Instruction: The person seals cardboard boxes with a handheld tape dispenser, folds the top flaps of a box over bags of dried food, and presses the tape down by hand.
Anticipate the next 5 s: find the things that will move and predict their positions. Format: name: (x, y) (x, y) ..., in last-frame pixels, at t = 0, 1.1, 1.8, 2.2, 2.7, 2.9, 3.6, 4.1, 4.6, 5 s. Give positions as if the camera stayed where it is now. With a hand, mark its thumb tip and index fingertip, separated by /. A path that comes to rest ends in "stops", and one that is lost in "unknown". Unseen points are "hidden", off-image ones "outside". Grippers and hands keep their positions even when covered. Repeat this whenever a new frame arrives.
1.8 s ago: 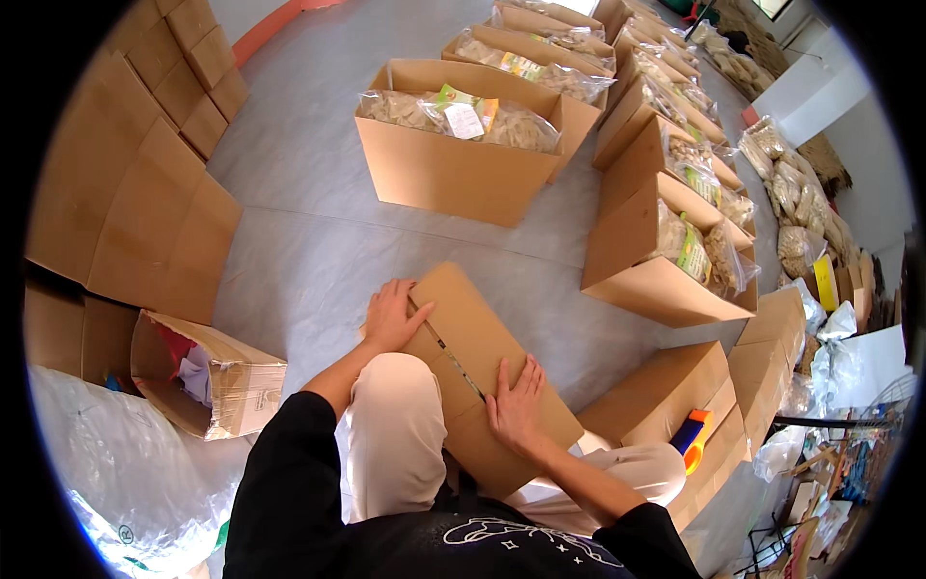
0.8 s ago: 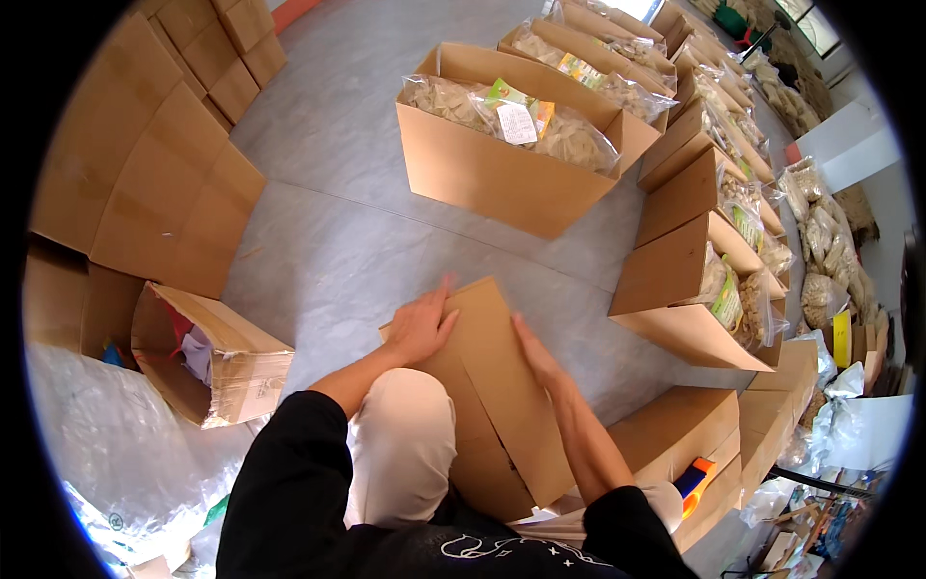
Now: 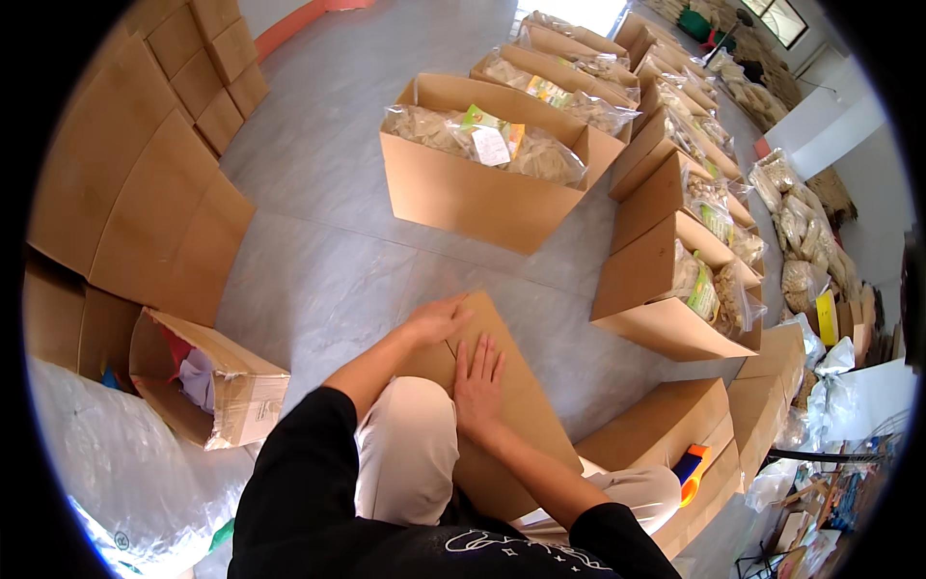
blue and orange tape dispenser: (690, 470) (690, 470) (686, 472) (702, 435) (599, 302) (542, 329) (473, 377) stops
left hand: (460, 306)/(455, 296) (448, 340)/(435, 305) (447, 334)/(442, 305) (444, 333)/(437, 304) (446, 336)/(436, 309) (443, 341)/(434, 312) (447, 327)/(437, 303) (461, 336)/(464, 344) stops
right hand: (447, 386)/(467, 342) (524, 343)/(541, 334) (692, 462)/(699, 469) (692, 444)/(705, 446) (625, 294)/(609, 288) (566, 319)/(549, 317) (479, 394)/(476, 387) (482, 397)/(479, 390) (484, 395)/(481, 386) (485, 393)/(481, 383)

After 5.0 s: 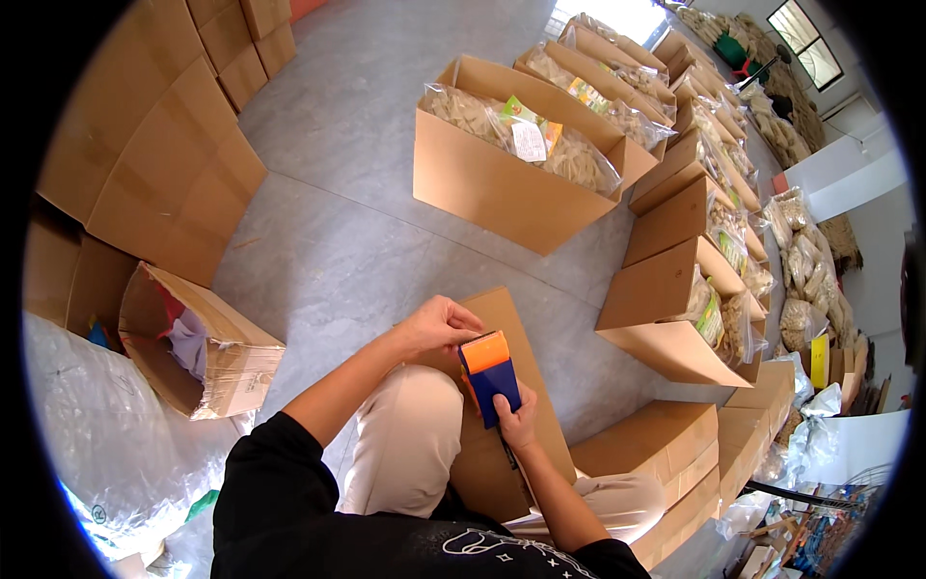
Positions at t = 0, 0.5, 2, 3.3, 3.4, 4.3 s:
left hand: (482, 334)/(481, 342) (473, 324)/(475, 325) (493, 331)/(489, 319) (486, 327)/(484, 320) (484, 326)/(484, 319) (466, 301)/(468, 300)
right hand: (494, 393)/(489, 382) (493, 394)/(489, 387) (536, 358)/(506, 369) stops

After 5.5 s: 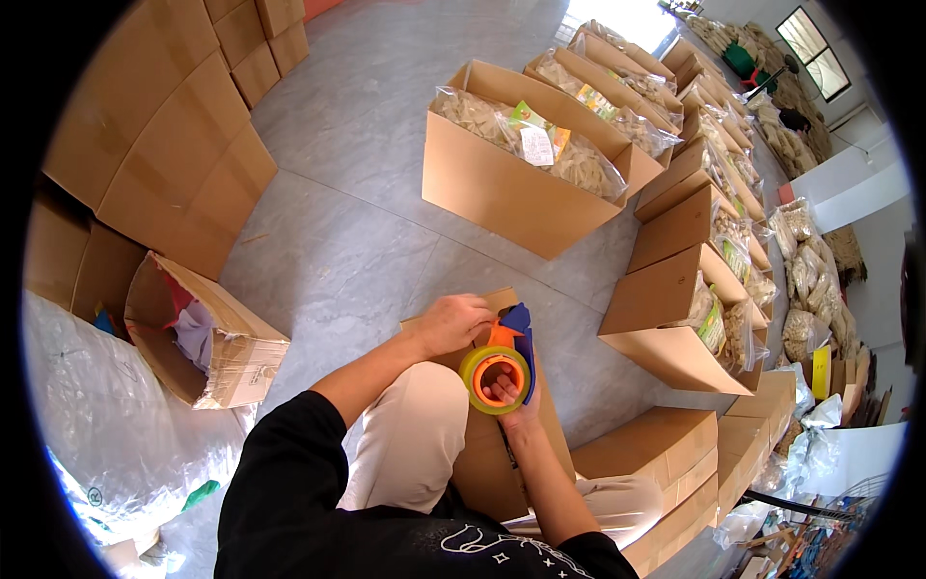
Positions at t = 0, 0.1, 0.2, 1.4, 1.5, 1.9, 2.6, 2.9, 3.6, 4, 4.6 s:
blue and orange tape dispenser: (501, 365) (500, 365) (500, 364) (501, 365) (503, 365) (503, 365) (498, 366) (498, 363) (495, 360) (498, 342) (492, 350)
left hand: (488, 327)/(492, 320) (488, 327)/(493, 321) (487, 326)/(495, 319) (481, 299)/(483, 293) (477, 299)/(478, 292) (482, 310)/(480, 305) (444, 335)/(444, 331) (434, 345)/(449, 330) (471, 342)/(487, 310) (468, 342)/(482, 317) (469, 345)/(488, 324)
right hand: (537, 357)/(511, 369) (536, 357)/(511, 368) (536, 357)/(511, 369) (536, 358)/(513, 371) (531, 359)/(514, 370) (533, 359)/(513, 370) (537, 357)/(508, 370) (537, 356)/(508, 367) (535, 353)/(505, 364) (525, 341)/(502, 354) (516, 354)/(497, 369)

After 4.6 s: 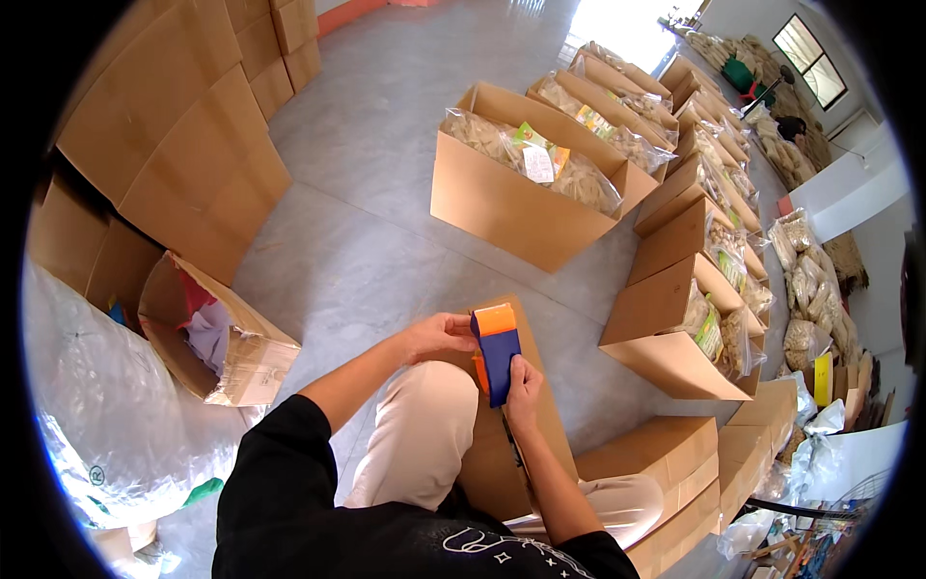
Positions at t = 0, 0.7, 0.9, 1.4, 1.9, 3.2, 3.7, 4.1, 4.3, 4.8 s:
blue and orange tape dispenser: (495, 353) (496, 352) (493, 352) (498, 349) (503, 346) (497, 379) (487, 378) (490, 375) stops
left hand: (473, 348)/(491, 329) (482, 341)/(488, 343) (477, 342)/(481, 349) (483, 344)/(483, 350) (487, 344)/(490, 344) (442, 262)/(443, 265) (448, 327)/(442, 332) (445, 300)/(449, 302) (454, 323)/(459, 330) (490, 272)/(498, 276)
right hand: (517, 357)/(500, 372) (516, 353)/(501, 371) (515, 353)/(500, 373) (523, 349)/(503, 366) (529, 344)/(507, 364) (502, 386)/(505, 395) (495, 385)/(497, 390) (494, 382)/(498, 393) (495, 379)/(498, 391) (499, 372)/(502, 385)

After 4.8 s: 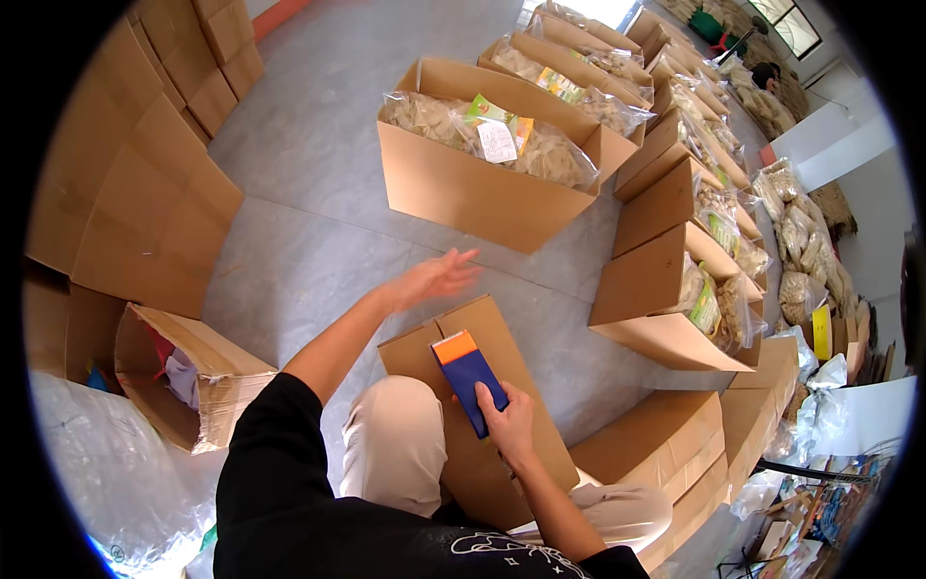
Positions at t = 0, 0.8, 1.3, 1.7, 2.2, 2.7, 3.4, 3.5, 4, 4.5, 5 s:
cardboard box with folded top flaps: (472, 405) (480, 409) (478, 425) (490, 426) (488, 431) (445, 324) (444, 331) (444, 331) (443, 330) (448, 335) (450, 336)
blue and orange tape dispenser: (469, 381) (476, 388) (479, 424) (494, 445) (531, 508) (507, 408) (513, 421) (512, 421) (521, 427) (517, 428) (572, 483)
left hand: (456, 271)/(467, 270) (453, 321)/(460, 304) (494, 320)/(517, 304) (505, 350)/(502, 341) (469, 375)/(504, 334) (466, 324)/(482, 284) (463, 356)/(492, 302) (459, 357)/(493, 302) (447, 357)/(490, 298) stops
right hand: (479, 384)/(484, 394) (484, 389)/(485, 400) (489, 428)/(498, 435) (501, 455)/(510, 456) (538, 516)/(538, 512) (518, 414)/(521, 418) (524, 428)/(530, 427) (524, 428)/(529, 427) (533, 433)/(535, 432) (528, 435)/(532, 432) (579, 488)/(585, 488)

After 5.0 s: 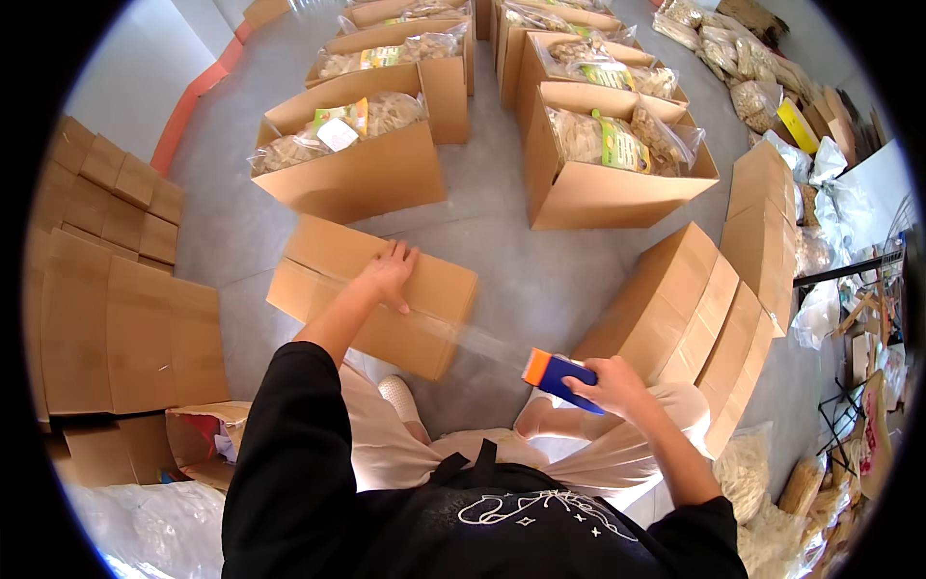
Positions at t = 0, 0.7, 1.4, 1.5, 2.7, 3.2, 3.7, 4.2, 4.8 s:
cardboard box with folded top flaps: (373, 295) (379, 293) (375, 292) (376, 291) (397, 310) (408, 303) stops
blue and orange tape dispenser: (561, 379) (566, 376) (478, 345) (485, 354) (522, 335) (495, 365) (453, 360) (450, 352) (455, 358)
left hand: (400, 313)/(413, 249) (449, 307)/(445, 272) (450, 308)/(443, 273) (455, 310)/(446, 275) (339, 348)/(314, 310) (368, 309)/(352, 262) (376, 332)/(359, 271) (378, 316)/(363, 272) (402, 325)/(392, 286)
right hand: (567, 381)/(583, 380) (570, 375)/(588, 380) (473, 342)/(489, 344) (465, 356)/(480, 354) (530, 330)/(533, 352) (507, 362)/(505, 377) (458, 365)/(465, 374) (453, 356)/(463, 366) (457, 363)/(469, 374)

